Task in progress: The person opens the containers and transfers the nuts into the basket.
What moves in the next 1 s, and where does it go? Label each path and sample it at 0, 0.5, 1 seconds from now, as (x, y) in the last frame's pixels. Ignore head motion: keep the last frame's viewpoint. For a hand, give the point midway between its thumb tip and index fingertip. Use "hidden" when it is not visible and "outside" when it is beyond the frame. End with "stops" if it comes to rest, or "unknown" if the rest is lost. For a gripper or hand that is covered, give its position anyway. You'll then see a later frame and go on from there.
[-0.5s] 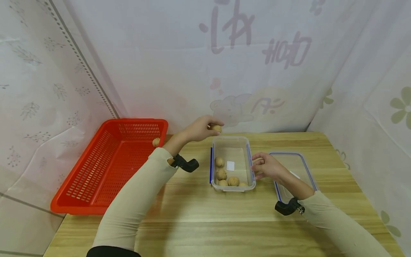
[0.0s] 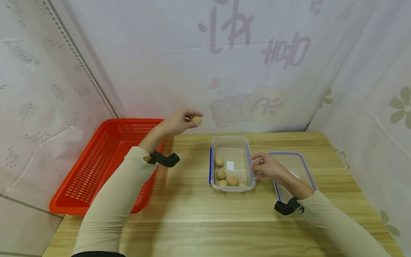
tan walnut: (196, 121) (172, 118) (154, 122)
left hand: (195, 121) (171, 117) (153, 119)

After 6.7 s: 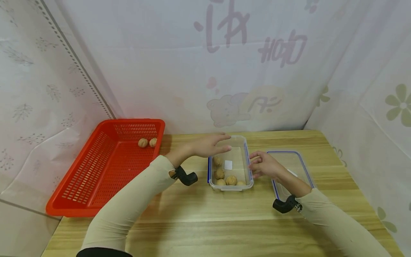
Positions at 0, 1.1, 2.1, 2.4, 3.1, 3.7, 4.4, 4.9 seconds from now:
tan walnut: (231, 181) (231, 181) (232, 181) (233, 181) (234, 177) (235, 163) (222, 137) (200, 128)
left hand: (227, 142) (233, 160) (229, 181) (230, 183) (230, 178) (232, 164) (219, 138) (197, 128)

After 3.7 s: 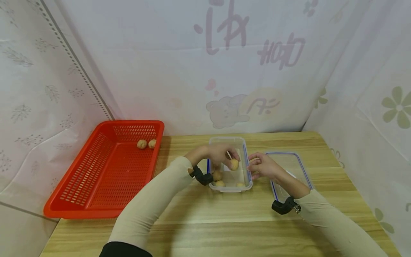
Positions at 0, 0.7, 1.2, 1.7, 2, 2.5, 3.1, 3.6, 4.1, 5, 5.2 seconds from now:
tan walnut: (234, 164) (221, 138) (200, 129) (179, 125) (165, 123) (145, 126) (132, 131) (127, 140) (131, 142) stops
left hand: (231, 165) (218, 139) (196, 129) (174, 124) (160, 122) (141, 124) (126, 128) (119, 137) (125, 140) stops

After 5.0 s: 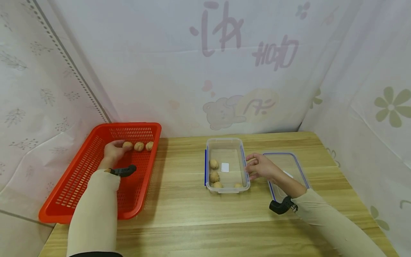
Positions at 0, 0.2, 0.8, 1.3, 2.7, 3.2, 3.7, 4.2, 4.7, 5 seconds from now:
left hand: (120, 144) (120, 143) (118, 137) (119, 131) (160, 129) (183, 133) (205, 142) (221, 151) (231, 160) (234, 162)

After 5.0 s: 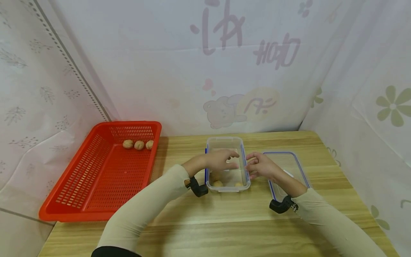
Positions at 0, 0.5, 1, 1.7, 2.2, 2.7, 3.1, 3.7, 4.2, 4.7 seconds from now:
tan walnut: (238, 186) (238, 186) (238, 186) (239, 184) (237, 183) (234, 174) (227, 162) (212, 146) (194, 139) (172, 135)
left hand: (235, 161) (234, 174) (236, 185) (235, 187) (234, 185) (230, 175) (224, 163) (208, 146) (190, 140) (167, 136)

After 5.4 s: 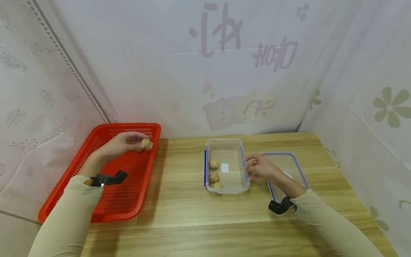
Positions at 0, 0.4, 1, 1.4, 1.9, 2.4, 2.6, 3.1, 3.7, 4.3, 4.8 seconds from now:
tan walnut: (146, 143) (141, 150) (146, 155) stops
left hand: (140, 144) (138, 150) (142, 155) (144, 156) (143, 155) (138, 146) (134, 141) (138, 140) (157, 138) (183, 139) (205, 144)

